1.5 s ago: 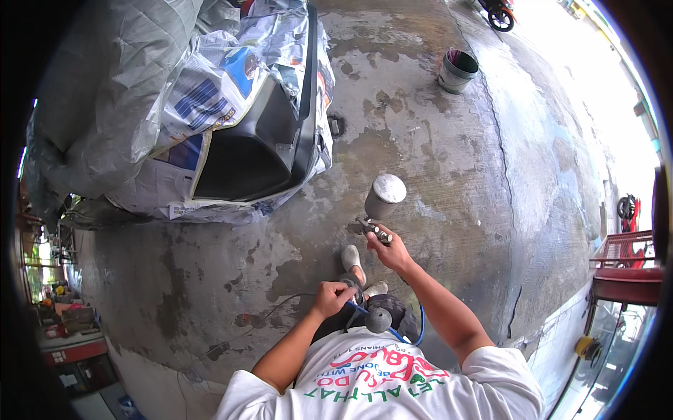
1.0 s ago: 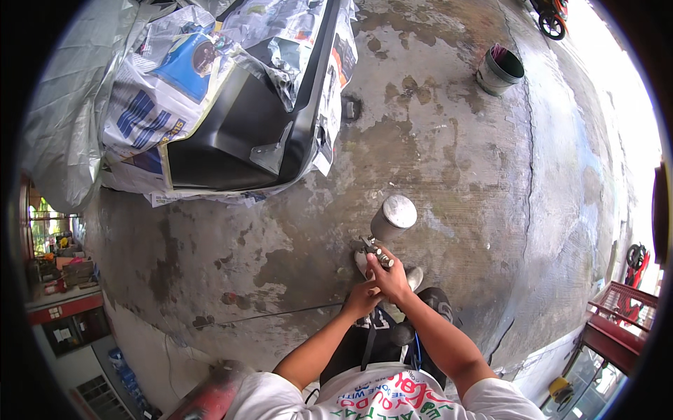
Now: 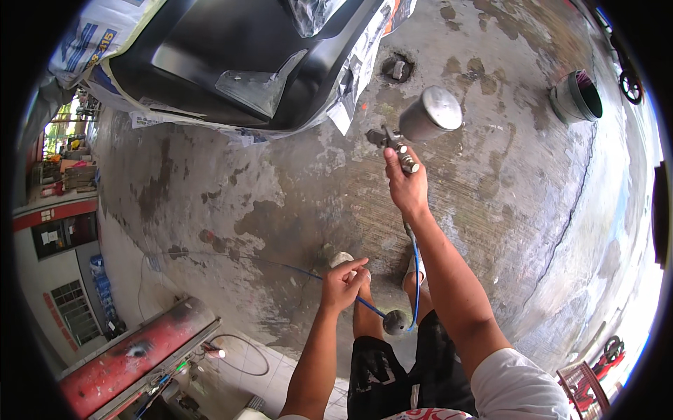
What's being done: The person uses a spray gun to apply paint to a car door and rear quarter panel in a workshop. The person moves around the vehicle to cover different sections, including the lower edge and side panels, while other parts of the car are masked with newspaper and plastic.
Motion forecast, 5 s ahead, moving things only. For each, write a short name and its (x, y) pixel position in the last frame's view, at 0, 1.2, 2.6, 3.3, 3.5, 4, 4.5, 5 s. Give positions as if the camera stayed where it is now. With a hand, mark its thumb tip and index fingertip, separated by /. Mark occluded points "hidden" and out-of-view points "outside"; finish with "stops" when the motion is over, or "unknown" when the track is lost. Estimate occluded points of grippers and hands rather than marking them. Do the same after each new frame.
metal spray gun with paint cup: (405, 142) (352, 145) (424, 107) (414, 72) (324, 165) hidden (272, 227) (256, 200)
blue air hose: (368, 306) (365, 314) (362, 314) (348, 318) (335, 340) (276, 355) (266, 351) (224, 316)
left hand: (365, 272)/(364, 259) (364, 278)/(363, 268) (359, 278)/(359, 272) (344, 285)/(344, 277) (344, 310)/(346, 296) (273, 351)/(283, 337) (273, 335)/(279, 324) (229, 304)/(231, 297)
right hand: (385, 150)/(387, 154) (330, 175)/(327, 164) (402, 102)/(402, 121) (395, 81)/(375, 92) (308, 188)/(318, 195) (45, 138)/(115, 151) (262, 242)/(276, 220) (244, 202)/(258, 194)

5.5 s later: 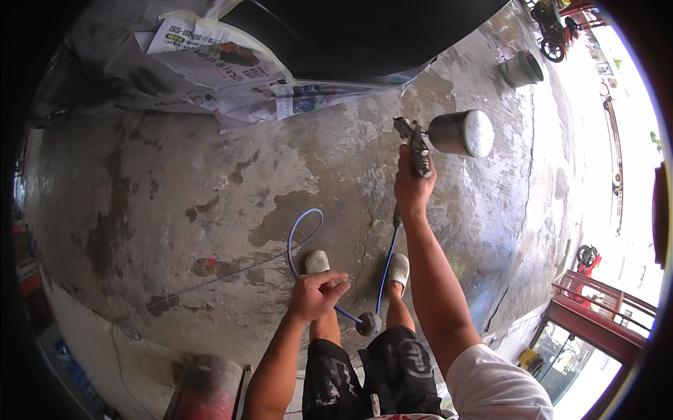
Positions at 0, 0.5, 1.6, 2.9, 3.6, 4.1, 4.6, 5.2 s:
metal spray gun with paint cup: (425, 142) (364, 153) (408, 135) (470, 140) (553, 138) (429, 79) (615, 140) (607, 105)
blue air hose: (345, 313) (336, 319) (347, 321) (370, 323) (363, 323) (334, 341) (360, 382) (450, 352)
left hand: (348, 285)/(343, 277) (343, 286)/(339, 279) (351, 289)/(349, 283) (384, 289)/(380, 280) (373, 285)/(371, 279) (343, 304)/(339, 296) (383, 344)/(381, 333) (478, 305)/(471, 295)
right hand: (403, 149)/(406, 145) (338, 169)/(351, 153) (376, 149)/(388, 133) (426, 146)/(457, 118) (525, 130)/(546, 121) (380, 103)/(402, 73) (619, 147)/(598, 127) (607, 108)/(595, 106)

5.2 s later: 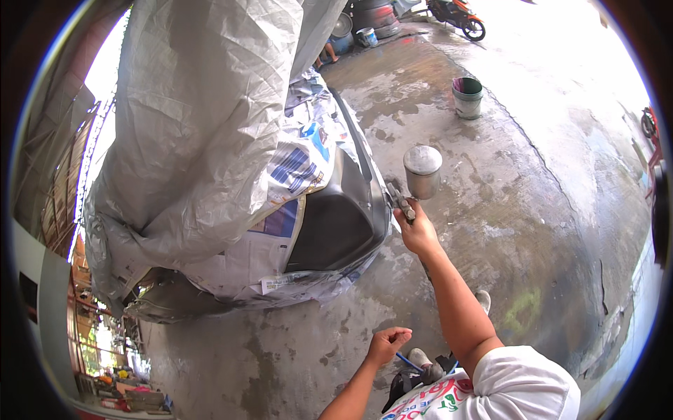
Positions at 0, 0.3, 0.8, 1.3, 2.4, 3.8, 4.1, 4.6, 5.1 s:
metal spray gun with paint cup: (408, 194) (383, 164) (419, 130) (496, 83) (458, 4) (358, 51) (349, 60) (331, 70) (337, 67)
blue air hose: (407, 361) (460, 309) (499, 238) (511, 111) (468, 94) (419, 88) (402, 87) (394, 86) (393, 78)
left hand: (408, 336)/(409, 333) (450, 295)/(451, 284) (494, 249)/(495, 238) (505, 114)/(504, 113) (488, 121)/(487, 127) (427, 79)/(433, 83) (414, 76)/(419, 80) (404, 71)/(409, 72) (399, 68)/(404, 69)
right hand: (395, 213)/(407, 203) (376, 174)/(373, 186) (416, 138)/(413, 142) (497, 89)/(493, 88) (461, 12)/(457, 11) (361, 50)/(358, 53) (352, 59)/(350, 62) (333, 69)/(332, 72) (340, 65)/(337, 68)

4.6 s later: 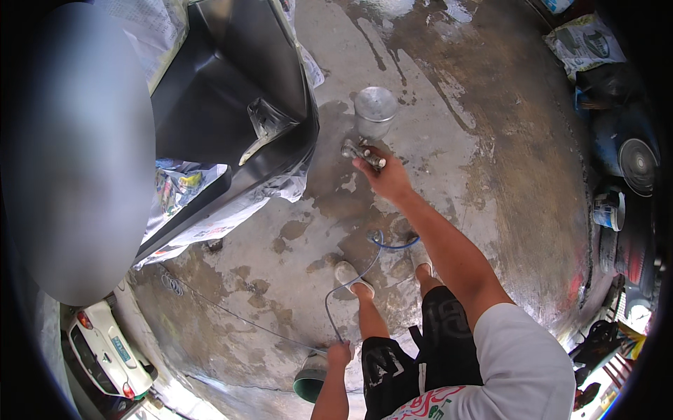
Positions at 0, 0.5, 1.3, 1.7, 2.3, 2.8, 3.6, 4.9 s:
metal spray gun with paint cup: (367, 147) (341, 185) (315, 215) (320, 211) (333, 192) (312, 210) (320, 142) (429, 17)
blue air hose: (328, 302) (356, 305) (327, 312) (330, 316) (322, 310) (337, 305) (351, 303) (402, 217)
left hand: (349, 340)/(343, 346) (369, 334)/(365, 340) (343, 342)/(340, 349) (344, 346)/(342, 352) (342, 342)/(339, 348) (351, 335)/(346, 339) (367, 338)/(360, 340) (409, 250)/(406, 254)
right hand: (353, 164)/(361, 152) (336, 205)/(339, 184) (312, 240)/(319, 215) (302, 235)/(314, 201) (305, 224)/(321, 179) (300, 247)/(307, 197) (296, 226)/(292, 119) (456, 33)/(419, 27)

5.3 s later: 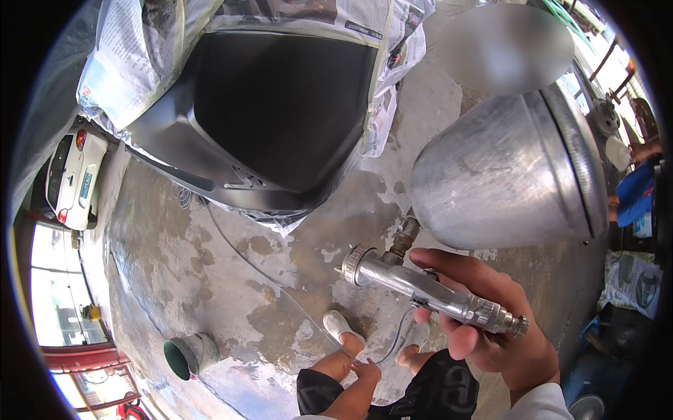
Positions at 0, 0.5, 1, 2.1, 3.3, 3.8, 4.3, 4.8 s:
metal spray gun with paint cup: (436, 278) (409, 280) (447, 317) (420, 231) (432, 173) (388, 212) (393, 220) (426, 159)
blue air hose: (326, 334) (352, 276) (373, 275) (375, 279) (374, 282) (372, 280) (361, 277) (340, 283)
left hand: (379, 366)/(375, 356) (400, 300)/(395, 268) (423, 315)/(426, 298) (410, 306)/(409, 296) (400, 305)/(397, 300) (392, 314)/(391, 310) (384, 332)/(388, 328) (386, 335)/(389, 328)
right hand: (461, 355)/(417, 251) (420, 311)/(400, 266) (466, 349)/(420, 286) (424, 252)/(421, 230) (412, 177)/(420, 172) (387, 225)/(394, 215) (382, 227)/(388, 220) (405, 161)/(410, 160)

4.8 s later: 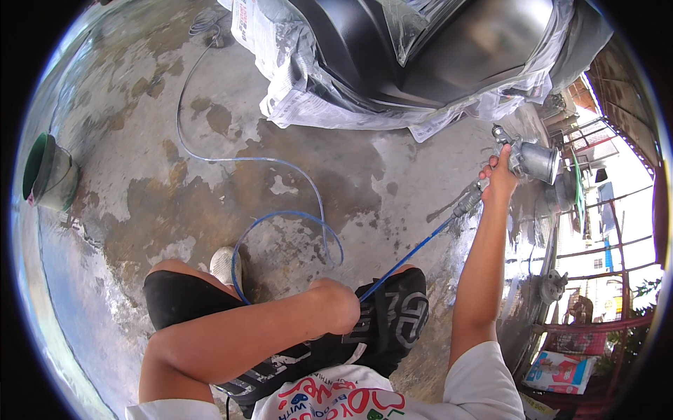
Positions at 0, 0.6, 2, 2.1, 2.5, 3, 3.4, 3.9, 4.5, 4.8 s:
metal spray gun with paint cup: (517, 157) (460, 173) (425, 211) (413, 203) (404, 166) (383, 178) (384, 166) (360, 160) (387, 188) (493, 193)
blue air hose: (300, 214) (292, 219) (272, 194) (262, 200) (273, 197) (273, 173) (273, 173) (273, 173) (290, 171) (256, 248)
left hand: (332, 324)/(334, 317) (322, 339)/(321, 335) (304, 295)/(301, 287) (294, 295)/(292, 288) (297, 297)/(288, 288) (313, 419)/(316, 411) (275, 400)/(280, 394) (190, 351)/(201, 357) (272, 269)/(286, 262) (263, 362)/(272, 352)
right hand: (504, 142)/(496, 150) (449, 172)/(441, 183) (417, 203)/(404, 205) (406, 196)/(387, 198) (388, 157)/(373, 161) (366, 164)/(364, 169) (358, 164)/(369, 161) (327, 162)/(362, 152) (341, 179)/(376, 172) (457, 195)/(460, 179)

